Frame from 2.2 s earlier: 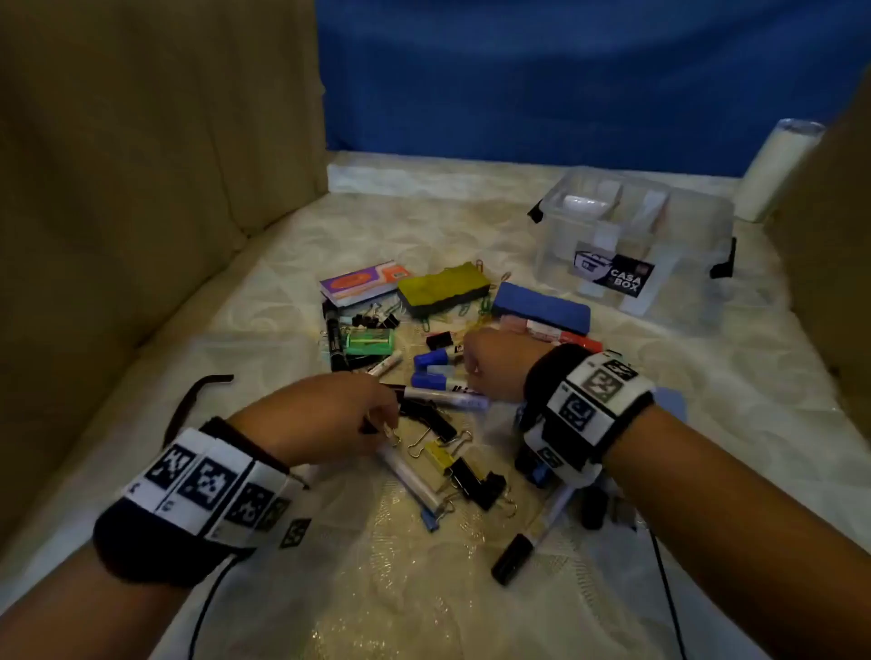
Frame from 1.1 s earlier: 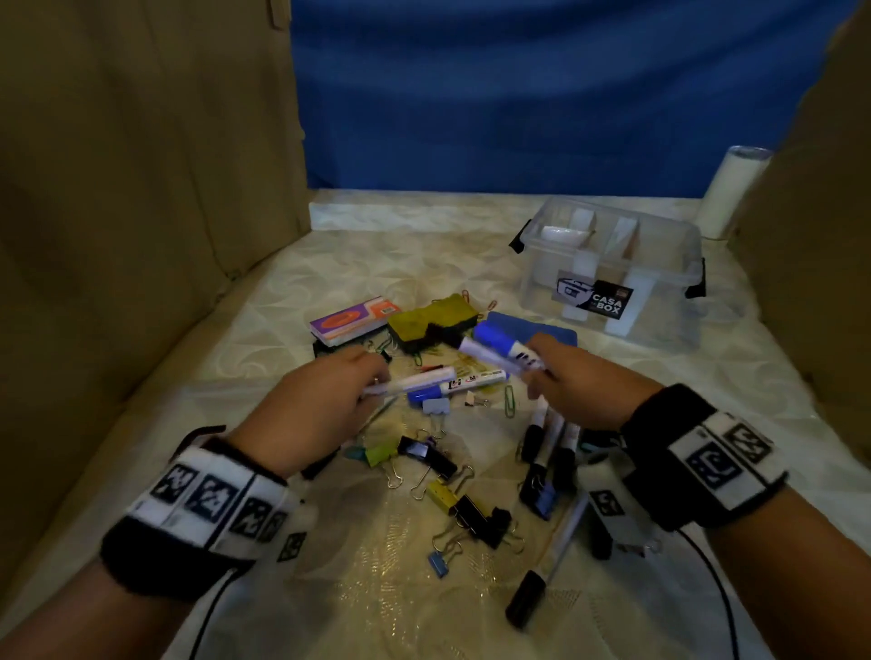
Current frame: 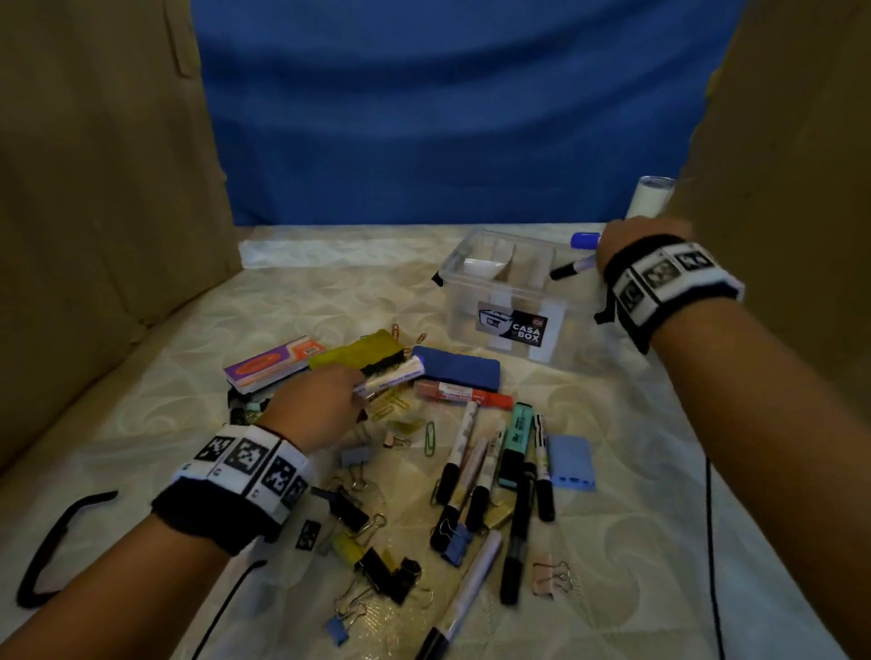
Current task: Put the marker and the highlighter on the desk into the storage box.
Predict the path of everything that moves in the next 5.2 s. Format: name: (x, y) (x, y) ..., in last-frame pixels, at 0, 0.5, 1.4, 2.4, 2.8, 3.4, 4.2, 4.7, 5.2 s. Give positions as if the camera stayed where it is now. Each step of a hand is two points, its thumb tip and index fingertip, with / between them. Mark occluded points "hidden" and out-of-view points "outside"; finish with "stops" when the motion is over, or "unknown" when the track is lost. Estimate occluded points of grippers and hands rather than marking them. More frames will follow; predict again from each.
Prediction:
white marker with blue cap: (588, 241) (564, 289) hidden hidden hidden hidden hidden hidden hidden
white marker: (391, 377) (397, 373) (538, 250) hidden hidden hidden hidden hidden hidden
white marker with blue cap: (396, 382) (402, 365) (550, 252) hidden hidden hidden hidden hidden hidden
slim black and white marker: (542, 465) (542, 465) (542, 465) (542, 465) (542, 465) (561, 380) hidden hidden hidden
white marker with black cap: (457, 452) (457, 452) (457, 452) (457, 452) (457, 452) (472, 449) (472, 454) (524, 299) hidden
left hand: (364, 394)/(362, 401) (374, 392)/(374, 394) (527, 271)/(521, 265) (459, 371)/(459, 370) (464, 456)/(429, 461) (460, 472)/(434, 467) (468, 487)/(437, 481) (504, 314)/(499, 324) (565, 274)/(547, 277)
right hand: (589, 265)/(618, 258) (569, 292)/(562, 281) (591, 286)/(589, 309) (573, 313)/(593, 314) (530, 437)/(546, 442) (564, 353)/(564, 363) (547, 291)/(562, 269) (598, 328)/(590, 310) (596, 332)/(601, 284)

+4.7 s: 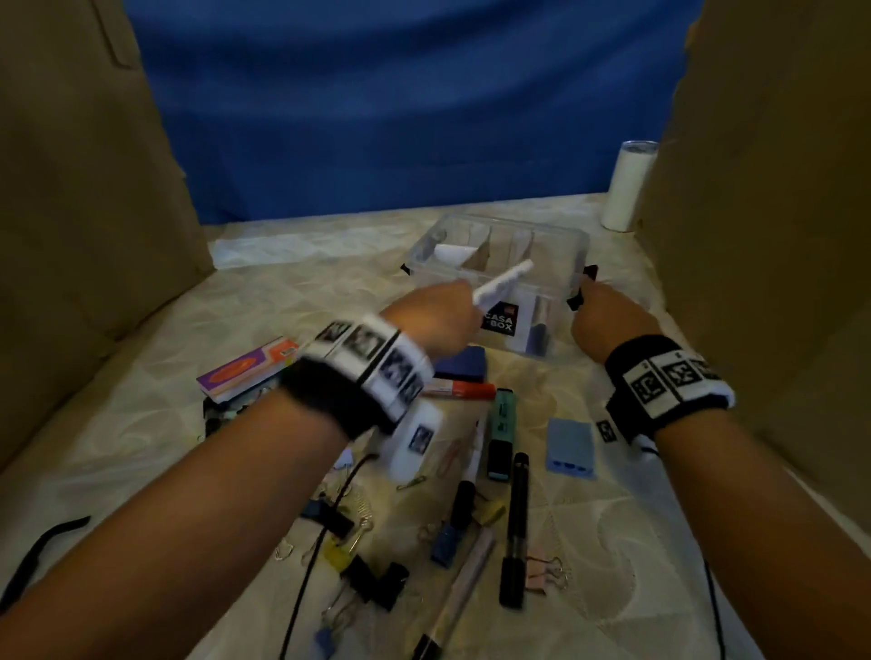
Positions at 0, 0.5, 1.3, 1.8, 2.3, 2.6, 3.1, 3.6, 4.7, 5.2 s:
white marker with black cap: (470, 474) (470, 474) (470, 474) (472, 422) (430, 358) (447, 371) (455, 386) (429, 389) hidden hidden
black marker: (516, 531) (516, 531) (516, 531) (547, 440) (493, 402) (529, 351) (543, 239) hidden hidden hidden
teal highlighter: (502, 431) (502, 431) (502, 431) (502, 431) (505, 449) (537, 410) (554, 270) hidden hidden hidden
red marker: (457, 389) (457, 389) (457, 389) (457, 389) (457, 389) (457, 389) (460, 390) (436, 390) hidden hidden
left hand: (480, 300)/(476, 311) (545, 252)/(528, 256) (468, 459)/(441, 462) (473, 452)/(438, 455) (409, 378)/(401, 368) (420, 390)/(420, 373) (428, 394)/(423, 400) (413, 410)/(410, 406) (543, 241)/(545, 233) (285, 416)/(317, 414)
right hand: (583, 307)/(574, 288) (581, 311)/(584, 260) (504, 458)/(533, 463) (531, 396)/(536, 420) (484, 427)/(507, 423) (517, 365)/(536, 388) (531, 270)/(554, 264) (560, 239)/(561, 245) (560, 296)/(575, 267) (422, 533)/(410, 501)

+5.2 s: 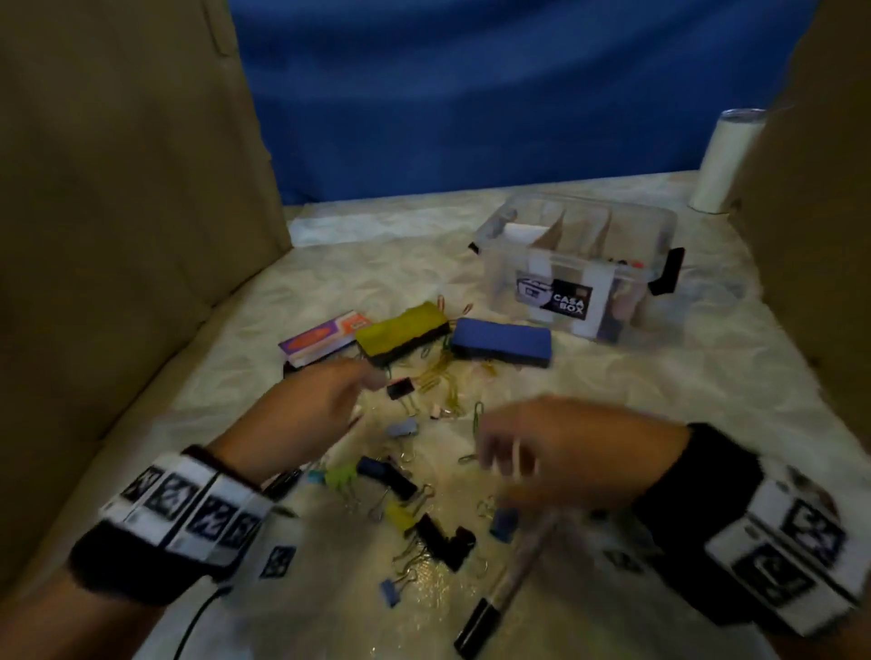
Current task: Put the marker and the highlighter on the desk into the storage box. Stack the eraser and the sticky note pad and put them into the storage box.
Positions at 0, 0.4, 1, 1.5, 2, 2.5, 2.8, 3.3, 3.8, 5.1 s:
long pale marker with black cap: (505, 588) (490, 629) (420, 348) (431, 346) (544, 245) (663, 172) (628, 255) hidden hidden hidden
slim white marker with black cap: (283, 483) (306, 456) (294, 386) (301, 367) (319, 348) (378, 310) (399, 324) (512, 291) hidden hidden
black marker: (293, 396) (293, 396) (294, 396) (295, 397) (338, 359) (380, 344) (418, 337) (523, 304) hidden hidden
left hand: (360, 380)/(389, 382) (311, 445)/(314, 442) (311, 408)/(294, 409) (293, 390)/(319, 354) (315, 371)/(334, 356) (387, 332)/(377, 349) (405, 351)/(400, 360) (520, 323)/(515, 289) (643, 217)/(627, 219) (381, 354)/(377, 352)
right hand: (490, 500)/(479, 469) (471, 588)/(472, 575) (418, 357)/(414, 362) (439, 366)/(426, 368) (552, 246)/(528, 219) (646, 174)/(662, 188) (608, 244)/(641, 245) (650, 255)/(664, 243) (649, 264)/(668, 234) (513, 368)/(518, 328)

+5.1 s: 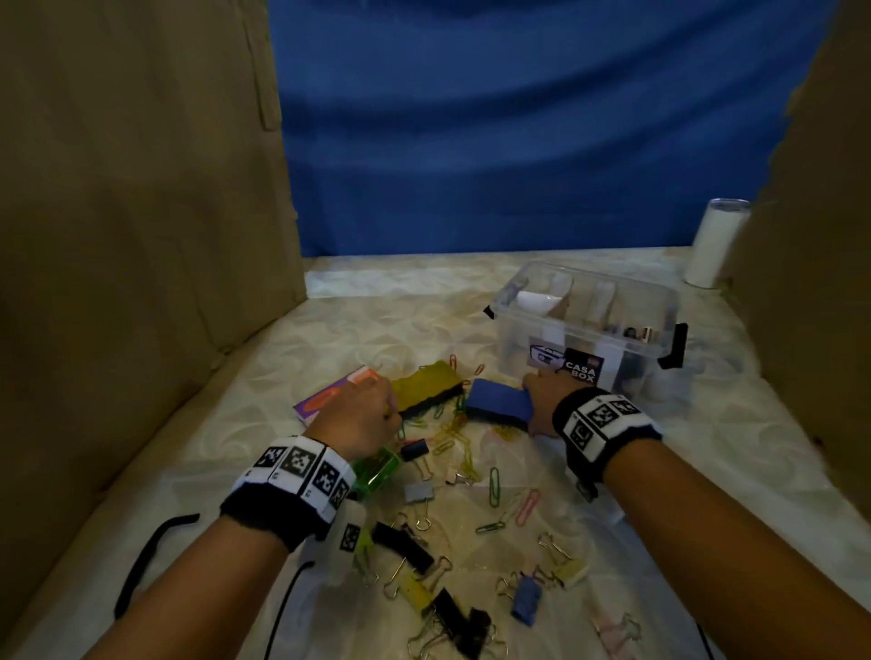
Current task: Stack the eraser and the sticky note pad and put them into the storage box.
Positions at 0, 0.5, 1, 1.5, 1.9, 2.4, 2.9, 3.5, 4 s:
blue whiteboard eraser: (499, 403) (556, 379) (556, 387) (554, 377) (536, 374) (446, 411) (446, 407) (454, 425) (501, 375)
yellow whiteboard eraser: (423, 388) (440, 380) (446, 380) (412, 364) (401, 359) (416, 343) (427, 342) (420, 350) (420, 373)
left hand: (399, 413)/(395, 411) (434, 386)/(419, 365) (428, 397)/(424, 392) (422, 361)/(407, 353) (405, 341)/(417, 363) (406, 341)/(436, 349) (414, 349)/(445, 361) (404, 342)/(439, 353) (416, 341)/(443, 361)
right hand: (526, 432)/(530, 391) (553, 395)/(566, 373) (563, 407)/(539, 376) (578, 383)/(544, 370) (539, 348)/(512, 370) (445, 443)/(430, 358) (442, 438)/(429, 369) (449, 459)/(453, 405) (513, 354)/(493, 374)

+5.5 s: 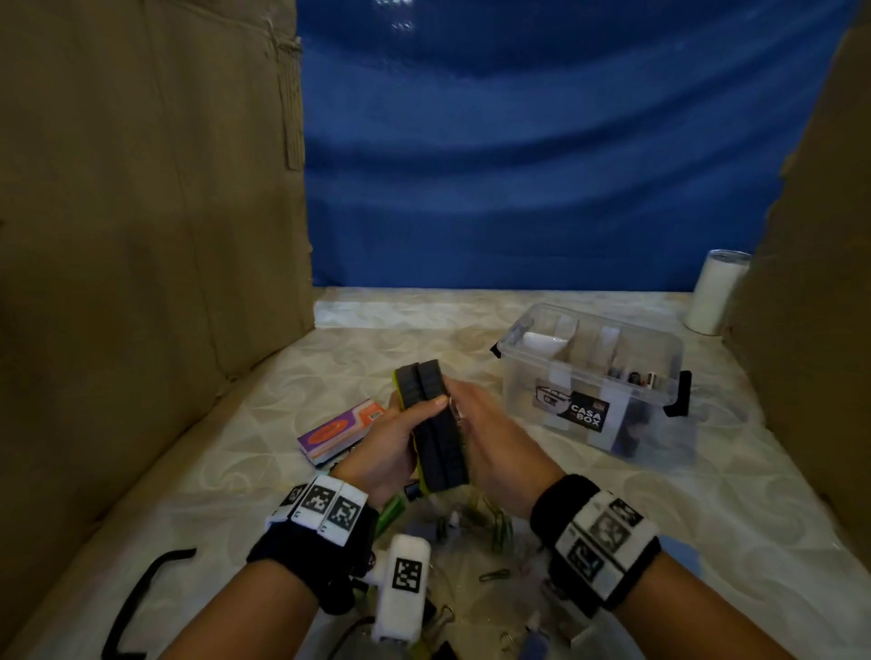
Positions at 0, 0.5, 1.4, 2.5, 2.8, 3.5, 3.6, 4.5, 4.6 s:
blue whiteboard eraser: (442, 423) (449, 437) (490, 406) (533, 434) (500, 415) (428, 416) (428, 412) (575, 290) (583, 294)
yellow whiteboard eraser: (419, 426) (422, 443) (465, 413) (509, 431) (476, 421) (427, 437) (426, 434) (583, 301) (590, 304)
orange and purple pad: (342, 431) (342, 431) (342, 431) (366, 408) (409, 427) (430, 458) (430, 454) (599, 319) (608, 318)
left hand: (448, 397)/(446, 388) (453, 420)/(452, 403) (442, 373)/(447, 386) (380, 384)/(374, 379) (404, 407)/(415, 404) (437, 367)/(443, 377) (421, 361)/(434, 382) (565, 284)/(548, 288) (587, 299)/(564, 294)
right hand: (456, 419)/(443, 375) (443, 488)/(457, 398) (465, 447)/(473, 413) (506, 428)/(520, 419) (471, 418)/(488, 388) (451, 466)/(424, 389) (454, 457)/(433, 383) (609, 308)/(582, 260) (623, 306)/(591, 264)

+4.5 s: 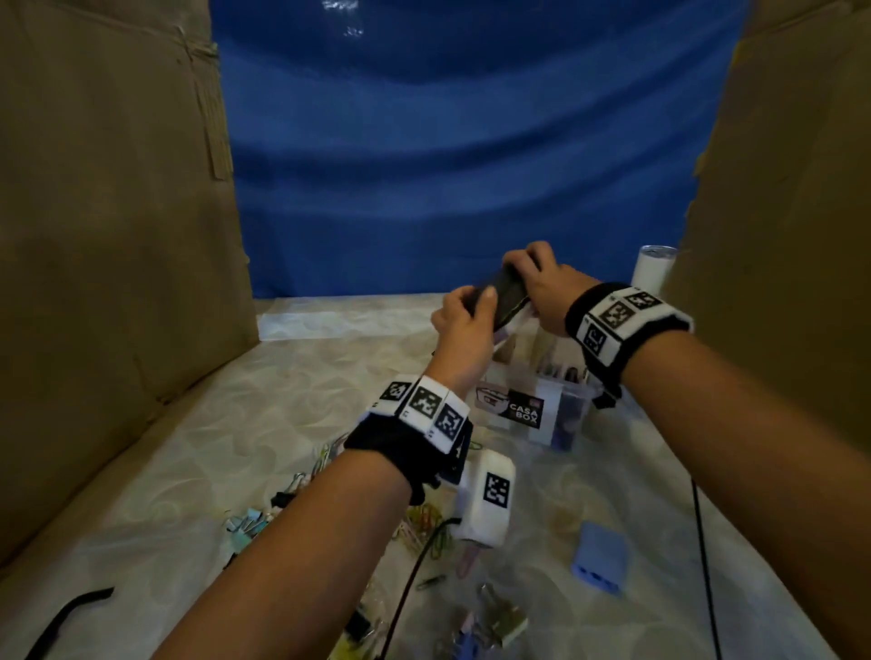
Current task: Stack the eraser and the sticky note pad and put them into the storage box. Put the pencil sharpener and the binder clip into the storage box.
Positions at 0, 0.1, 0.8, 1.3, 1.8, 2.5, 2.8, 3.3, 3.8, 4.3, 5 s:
blue whiteboard eraser: (499, 293) (509, 296) (523, 335) (518, 345) (528, 361) (526, 365) (526, 365) (526, 365) hidden hidden hidden
yellow whiteboard eraser: (508, 302) (517, 305) (534, 340) (529, 349) (534, 363) (531, 366) (531, 366) (531, 366) hidden hidden hidden
orange and purple pad: (516, 320) (527, 319) (548, 347) (541, 353) hidden hidden hidden hidden hidden hidden hidden
light blue pencil sharpener: (600, 555) (600, 555) (600, 555) (600, 555) (600, 555) (600, 555) (601, 578) (473, 488) (451, 365) hidden hidden
translucent green pencil sharpener: (312, 526) (312, 526) (312, 526) (312, 526) (312, 526) (312, 526) (312, 526) (313, 528) (317, 522) (324, 492) (337, 475)
left hand: (487, 287)/(476, 291) (511, 300)/(492, 296) (531, 352)/(513, 331) (524, 360)/(516, 348) (537, 420)/(532, 370) (491, 415)/(497, 331) (376, 468)/(378, 413) (299, 551)/(296, 505) (322, 544)/(312, 501) (333, 518)/(324, 482) (344, 496)/(348, 450)
right hand: (536, 308)/(508, 263) (551, 305)/(518, 266) (553, 352)/(522, 311) (553, 365)/(515, 330) (519, 353)/(535, 353) (563, 383)/(565, 362) (567, 566)/(579, 510) (449, 511)/(462, 466) (435, 384)/(456, 342) (501, 377)/(529, 365) (491, 364)/(515, 350)

